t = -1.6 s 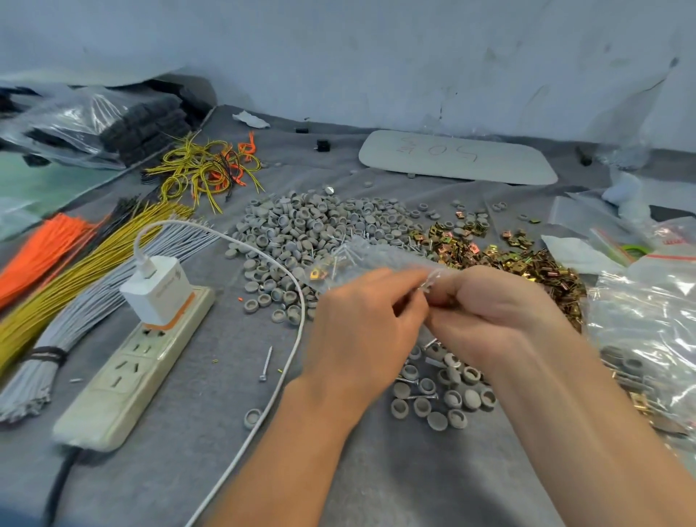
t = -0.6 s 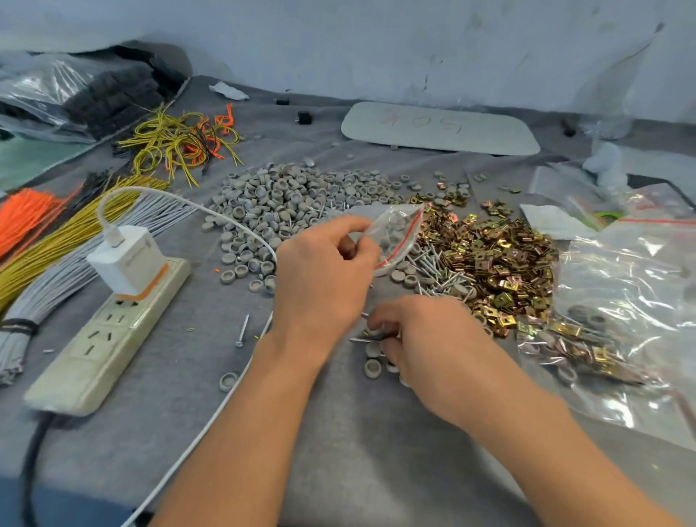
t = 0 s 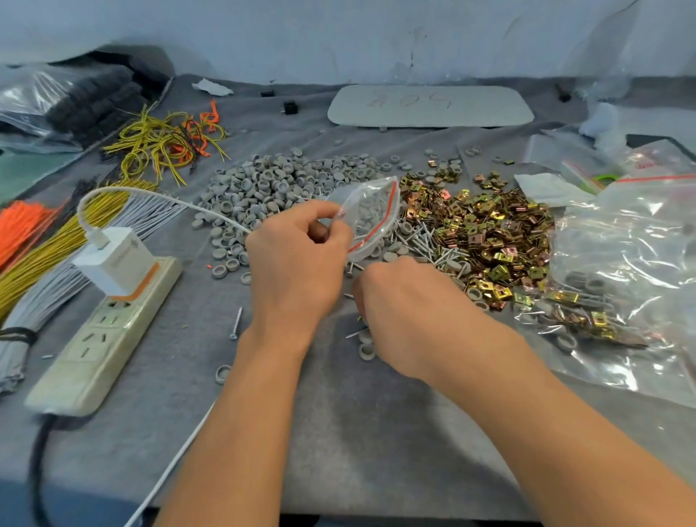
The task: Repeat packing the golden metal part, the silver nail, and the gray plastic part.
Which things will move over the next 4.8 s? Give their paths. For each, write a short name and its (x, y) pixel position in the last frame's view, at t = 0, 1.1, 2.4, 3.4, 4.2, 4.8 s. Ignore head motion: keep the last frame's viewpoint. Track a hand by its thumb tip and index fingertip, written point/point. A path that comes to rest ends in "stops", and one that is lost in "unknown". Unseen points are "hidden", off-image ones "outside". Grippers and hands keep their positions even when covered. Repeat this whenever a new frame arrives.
clear zip bag with red seal: (367, 215) (351, 208) (353, 210) (358, 211) (333, 192) (329, 205)
handful of gray plastic caps: hidden (410, 273) hidden (417, 262) (405, 241) (398, 228)
left hand: (338, 217)/(345, 207) (322, 217)/(337, 212) (324, 215)/(335, 209) (331, 220)/(340, 210) (302, 205)/(311, 195) (352, 219)/(361, 202)
right hand: (375, 314)/(366, 302) (394, 255)/(378, 253) (384, 291)/(371, 298) (389, 244)/(398, 249) (370, 283)/(379, 285) (374, 209)/(366, 203)

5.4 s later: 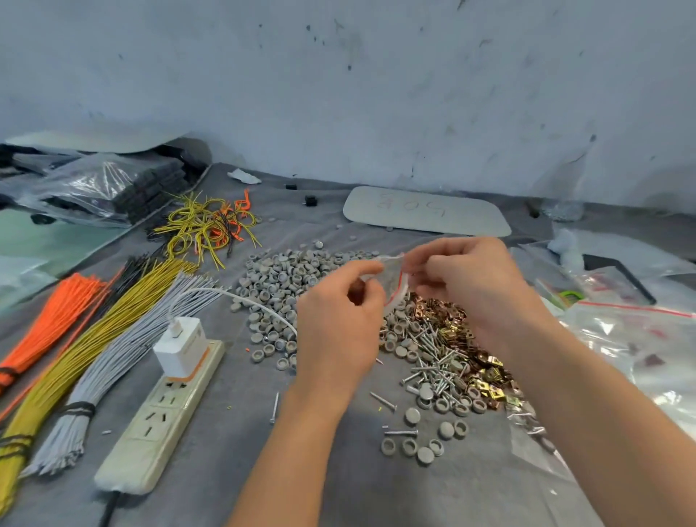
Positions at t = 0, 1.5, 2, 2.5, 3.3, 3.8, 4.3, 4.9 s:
clear zip bag with red seal: (388, 283) (414, 340) (416, 340) (412, 343) (417, 351) (419, 348) (418, 346) (414, 351)
left hand: (374, 281)/(389, 267) (383, 292)/(381, 290) (384, 293)/(386, 298) (385, 298)/(387, 299) (422, 311)/(419, 308) (402, 304)/(406, 314) (384, 291)/(393, 301) (415, 314)/(411, 309)
right hand: (431, 284)/(404, 266) (447, 305)/(447, 305) (448, 294)/(461, 314) (436, 304)/(438, 305) (413, 317)/(418, 316) (431, 316)/(437, 321) (451, 293)/(441, 305) (415, 315)/(417, 316)

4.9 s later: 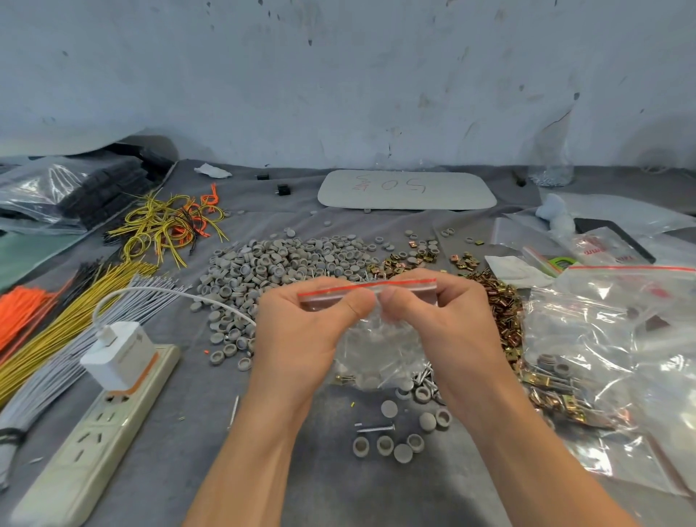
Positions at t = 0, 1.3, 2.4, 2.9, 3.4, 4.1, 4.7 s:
clear zip bag with red seal: (375, 337) (397, 290) (538, 328) (575, 331) (563, 335) (565, 337) (569, 355)
small clear zip bag: hidden hidden hidden hidden outside outside (527, 266)
left hand: (375, 294)/(369, 288) (379, 321)/(377, 286) (494, 361)/(483, 289) (626, 406)/(614, 351) (609, 384)/(586, 345) (607, 385)/(587, 353) (502, 307)/(510, 296)
right hand: (375, 295)/(374, 295) (393, 304)/(385, 303) (547, 375)/(544, 362) outside (672, 441)/(681, 392) outside (541, 278)/(542, 279)

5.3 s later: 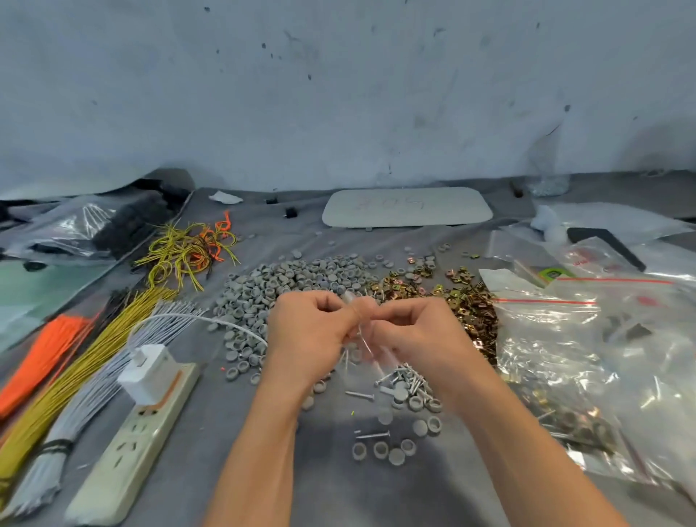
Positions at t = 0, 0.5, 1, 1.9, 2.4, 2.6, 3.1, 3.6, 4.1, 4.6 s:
small clear zip bag: (367, 331) (383, 324) (358, 345) (351, 354) (356, 339) (365, 335) (347, 327) (340, 289) (337, 285) (350, 291)
left hand: (377, 295)/(361, 322) (387, 295)/(383, 301) (352, 329)/(362, 315) (351, 346)/(357, 358) (352, 332)/(359, 342) (361, 345)/(367, 340) (322, 306)/(321, 310) (366, 327)/(376, 321) (388, 334)/(402, 319) (396, 342)/(409, 324)
right hand: (364, 327)/(353, 322) (389, 308)/(373, 329) (367, 340)/(357, 343) (348, 335)/(352, 352) (351, 333)/(352, 352) (362, 330)/(363, 349) (372, 330)/(384, 356) (364, 335)/(359, 334) (377, 303)/(371, 309) (361, 318)/(366, 315)

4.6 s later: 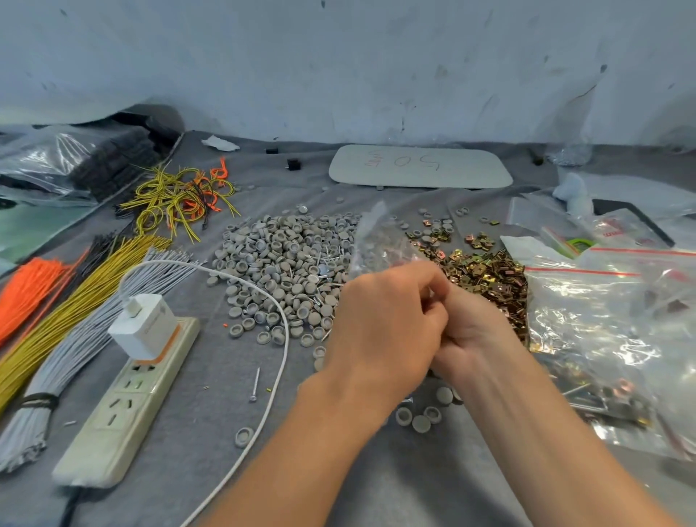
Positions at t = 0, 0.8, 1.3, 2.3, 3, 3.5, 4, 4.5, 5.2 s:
small clear zip bag: (383, 244) (378, 295) (351, 295) (393, 333) stops
left hand: (433, 303)/(451, 285) (365, 309)/(385, 259) (339, 320)/(357, 261) (440, 289)/(433, 262) (386, 357)/(384, 261) (388, 349)/(394, 259) (435, 299)/(435, 271) (420, 294)/(420, 275) (423, 289)/(416, 264)
right hand: (392, 275)/(397, 273) (388, 294)/(375, 283) (457, 298)/(453, 249) (444, 274)/(432, 259) (464, 282)/(439, 286) (454, 294)/(453, 297) (428, 287)/(421, 294) (443, 294)/(436, 275) (415, 281)/(405, 284)

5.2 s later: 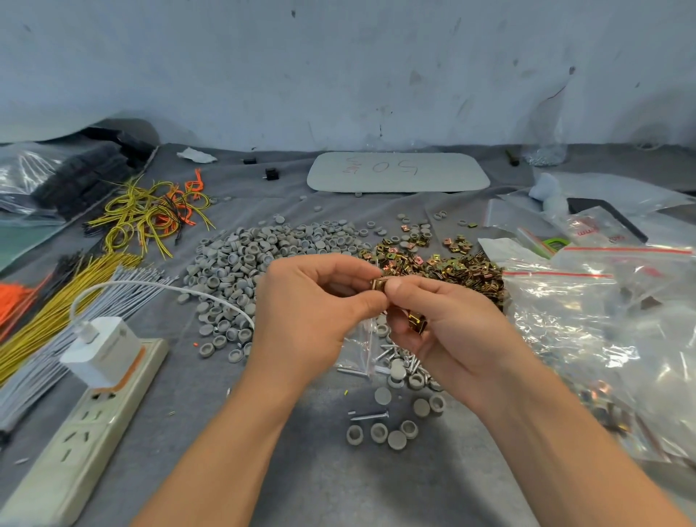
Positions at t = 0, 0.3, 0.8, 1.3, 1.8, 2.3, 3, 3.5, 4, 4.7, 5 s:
small clear zip bag: (355, 348) (355, 348) (355, 348) (355, 348) (361, 339) (356, 297) (341, 283) (352, 293) (349, 293) (345, 285) (345, 287)
handful of golden metal clips: (383, 286) (387, 295) (387, 295) (387, 295) hidden hidden hidden hidden hidden (407, 295) (416, 314)
left hand: (391, 299)/(381, 274) (399, 310)/(391, 279) (394, 300)/(393, 296) (383, 288)/(382, 259) (351, 362)/(376, 264) (369, 323)/(371, 298) (372, 302)/(372, 290) (401, 306)/(392, 291) (367, 303)/(374, 272) (359, 309)/(359, 273) (356, 308)/(359, 277)
right hand: (381, 292)/(371, 295) (386, 295)/(387, 311) (381, 312)/(383, 310) (385, 298)/(385, 303) (390, 330)/(399, 341) (381, 293)/(360, 290) (410, 272)/(369, 308) (388, 272)/(363, 320) (383, 288)/(385, 283) (402, 302)/(389, 275) (402, 303)/(387, 294)

